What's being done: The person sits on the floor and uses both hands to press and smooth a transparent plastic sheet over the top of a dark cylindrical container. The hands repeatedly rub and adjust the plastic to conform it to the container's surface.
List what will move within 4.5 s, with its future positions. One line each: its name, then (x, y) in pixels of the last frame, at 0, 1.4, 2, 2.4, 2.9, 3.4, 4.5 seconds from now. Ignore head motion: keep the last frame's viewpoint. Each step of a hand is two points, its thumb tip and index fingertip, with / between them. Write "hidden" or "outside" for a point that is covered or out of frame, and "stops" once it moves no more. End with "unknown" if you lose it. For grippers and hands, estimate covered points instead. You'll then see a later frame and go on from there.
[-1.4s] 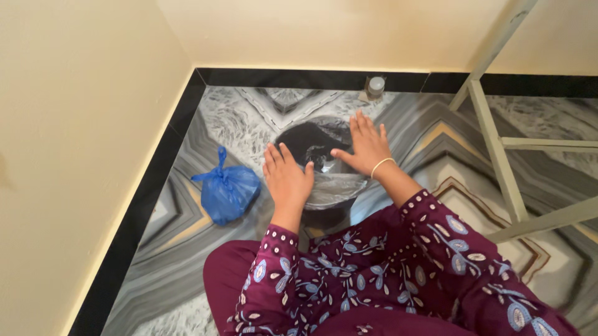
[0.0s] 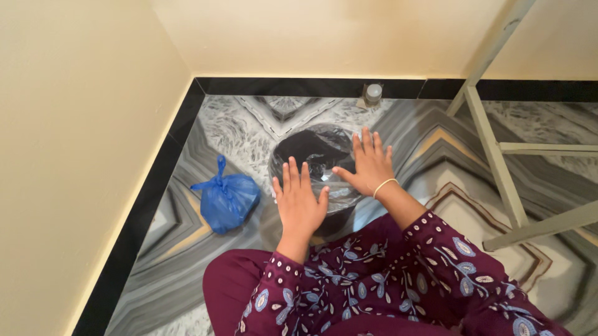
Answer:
left hand: (326, 188)/(302, 164) (311, 157)/(284, 130) (309, 157)/(282, 131) (310, 157)/(283, 130) (315, 148)/(297, 121) (313, 148)/(295, 122) (313, 184)/(288, 161)
right hand: (334, 172)/(357, 133) (327, 159)/(346, 119) (323, 143)/(343, 106) (318, 159)/(328, 117) (318, 158)/(328, 117) (330, 156)/(345, 122) (335, 170)/(356, 133)

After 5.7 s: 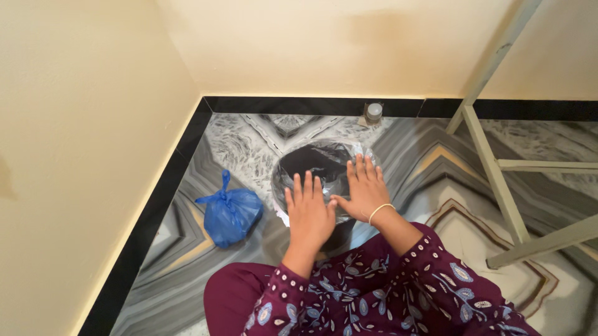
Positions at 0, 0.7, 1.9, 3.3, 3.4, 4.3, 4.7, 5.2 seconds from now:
left hand: (335, 201)/(315, 177) (328, 207)/(317, 183) (310, 172)/(284, 147) (319, 164)/(302, 138) (317, 165)/(302, 139) (318, 167)/(302, 139) (312, 173)/(292, 148) (310, 185)/(286, 160)
right hand: (333, 196)/(352, 160) (331, 173)/(352, 137) (335, 179)/(353, 140) (326, 172)/(332, 133) (326, 172)/(332, 134) (330, 180)/(346, 143) stops

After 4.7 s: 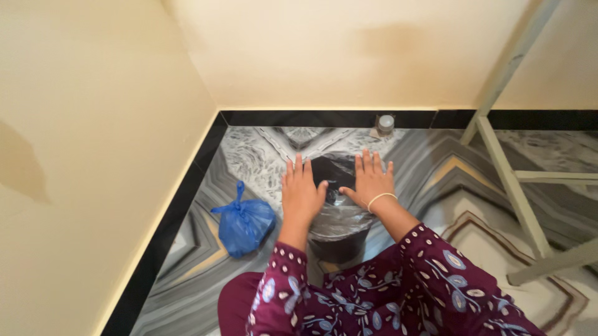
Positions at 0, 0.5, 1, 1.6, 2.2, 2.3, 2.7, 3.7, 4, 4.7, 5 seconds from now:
left hand: (325, 184)/(306, 160) (323, 197)/(300, 172) (324, 198)/(302, 173) (335, 213)/(311, 186) (337, 207)/(312, 183) (337, 207)/(313, 184) (343, 194)/(320, 167) (330, 188)/(314, 155) (332, 190)/(315, 157) (332, 206)/(308, 175) (333, 205)/(309, 174)
right hand: (341, 189)/(360, 152) (341, 188)/(362, 153) (339, 212)/(360, 175) (339, 215)/(361, 177) (336, 185)/(351, 150) (337, 190)/(350, 149) (339, 188)/(351, 149) (334, 192)/(331, 151) (334, 189)/(331, 150) (340, 186)/(345, 147) (348, 203)/(366, 165)

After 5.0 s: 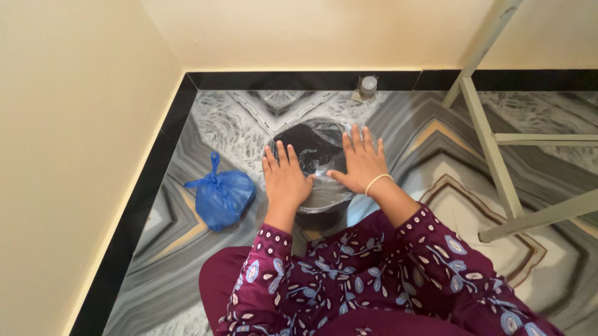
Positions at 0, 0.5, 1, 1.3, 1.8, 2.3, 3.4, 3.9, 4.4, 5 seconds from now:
left hand: (314, 176)/(287, 144) (323, 181)/(292, 158) (323, 183)/(294, 157) (318, 187)/(298, 156) (312, 172)/(295, 139) (302, 163)/(282, 127) (303, 153)/(289, 118) (304, 152)/(289, 115) (308, 167)/(286, 132) (309, 167)/(287, 133)
right hand: (329, 174)/(348, 132) (329, 173)/(348, 134) (328, 164)/(345, 129) (316, 182)/(318, 147) (314, 183)/(317, 152) (312, 186)/(319, 152) (316, 164)/(315, 122) (309, 165)/(300, 118) (305, 163)/(300, 118) (325, 171)/(328, 127)

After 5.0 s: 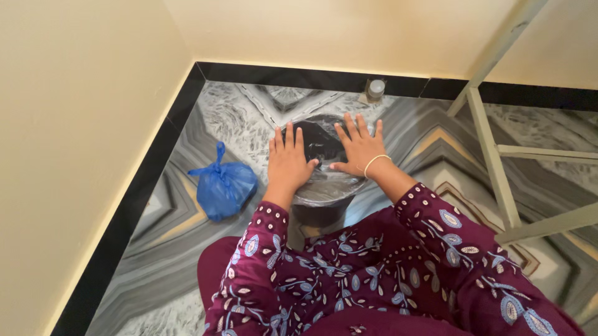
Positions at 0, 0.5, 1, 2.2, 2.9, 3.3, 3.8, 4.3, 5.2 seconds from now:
left hand: (316, 162)/(297, 128) (327, 186)/(305, 146) (329, 183)/(307, 152) (326, 188)/(321, 169) (315, 158)/(291, 128) (315, 163)/(291, 129) (317, 164)/(291, 129) (325, 148)/(305, 112) (321, 149)/(308, 113)
right hand: (331, 168)/(338, 124) (331, 168)/(339, 124) (327, 182)/(335, 140) (330, 153)/(339, 118) (334, 156)/(343, 115) (329, 148)/(344, 107) (324, 149)/(328, 106) (322, 150)/(329, 105) (331, 159)/(343, 119)

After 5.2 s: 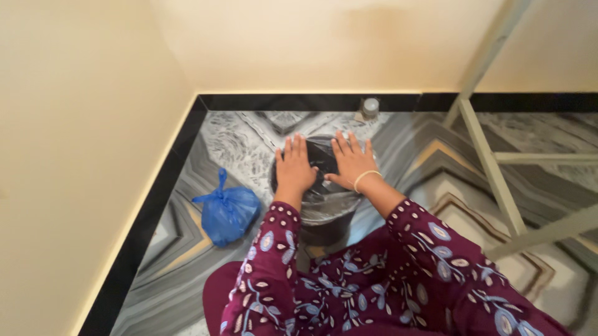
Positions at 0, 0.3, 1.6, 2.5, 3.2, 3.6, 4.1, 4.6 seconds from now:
left hand: (316, 169)/(301, 136) (316, 183)/(300, 153) (316, 194)/(309, 180) (327, 206)/(319, 188) (324, 203)/(312, 183) (325, 203)/(313, 183) (323, 191)/(310, 174) (311, 184)/(293, 161)
right hand: (327, 179)/(335, 139) (326, 182)/(333, 142) (331, 193)/(338, 162) (327, 201)/(322, 179) (325, 203)/(323, 180) (333, 181)/(337, 147) stops

